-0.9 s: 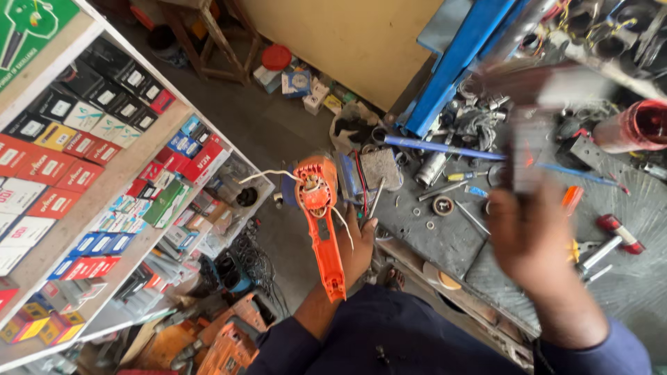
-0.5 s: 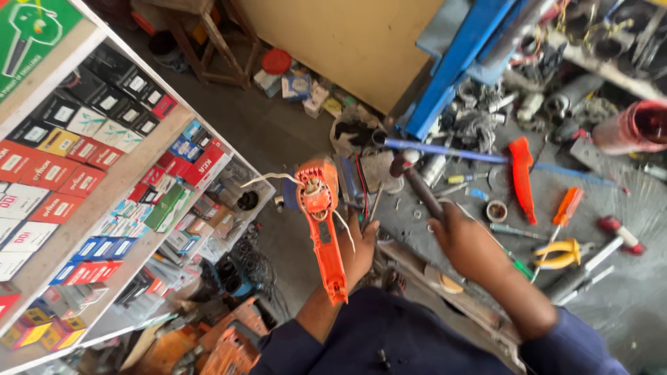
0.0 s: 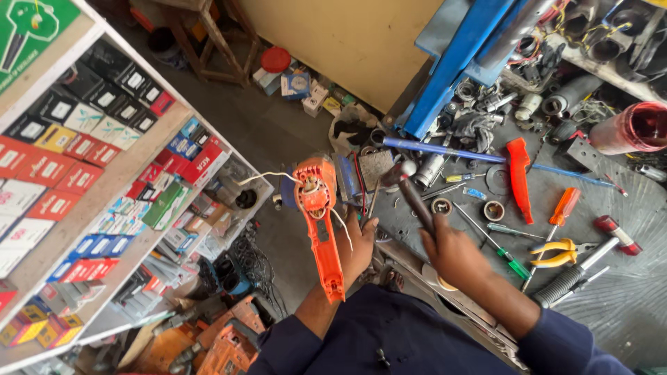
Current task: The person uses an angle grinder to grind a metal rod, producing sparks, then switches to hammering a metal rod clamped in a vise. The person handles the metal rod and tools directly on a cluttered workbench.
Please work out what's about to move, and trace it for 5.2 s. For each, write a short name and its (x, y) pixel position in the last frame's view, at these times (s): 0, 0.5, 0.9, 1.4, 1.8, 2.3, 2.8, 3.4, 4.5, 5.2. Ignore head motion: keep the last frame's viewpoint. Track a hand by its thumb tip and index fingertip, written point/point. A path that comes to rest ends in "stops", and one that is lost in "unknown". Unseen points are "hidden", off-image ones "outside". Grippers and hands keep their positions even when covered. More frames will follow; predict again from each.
hammer with dark handle: (410, 194) (423, 192) (590, 115) (492, 122) (414, 180) (401, 201) (474, 183) (461, 188) outside (628, 123)
left hand: (376, 218)/(353, 204) (373, 218)/(354, 206) (375, 220)/(361, 217) (374, 219)/(361, 217) (373, 221)/(359, 224) (374, 222)/(360, 226) (375, 221)/(360, 224) (376, 218)/(361, 220) (378, 212)/(365, 216) (379, 213)/(367, 218)
right hand: (421, 225)/(435, 215) (426, 220)/(441, 211) (525, 195)/(536, 189) (482, 195)/(492, 191) (426, 219)/(439, 209) (441, 211)/(440, 215) (451, 216)/(460, 210) (436, 216)/(442, 208) (574, 199)/(586, 173) (567, 187)/(563, 183)

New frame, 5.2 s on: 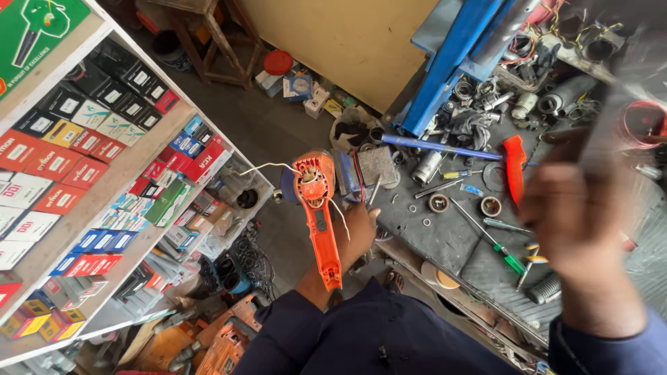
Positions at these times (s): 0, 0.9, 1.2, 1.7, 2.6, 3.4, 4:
hammer with dark handle: (613, 117) (649, 224) (414, 179) (598, 201) (415, 180) (411, 176) (472, 208)
thin metal rod: (374, 193) (374, 190) (372, 190) (374, 189) (371, 192) (380, 223) (390, 226)
left hand: (377, 209)/(365, 214) (379, 206)/(366, 217) (376, 205)/(363, 218) (378, 208)/(365, 218) (375, 208)/(363, 218) (384, 232)/(371, 239) (384, 248)/(383, 242)
right hand: (556, 179)/(553, 176) (606, 239)/(560, 212) (428, 222)/(439, 212) (487, 214)/(482, 198) (425, 216)/(436, 208) (422, 208)/(434, 207) (465, 251)/(481, 240)

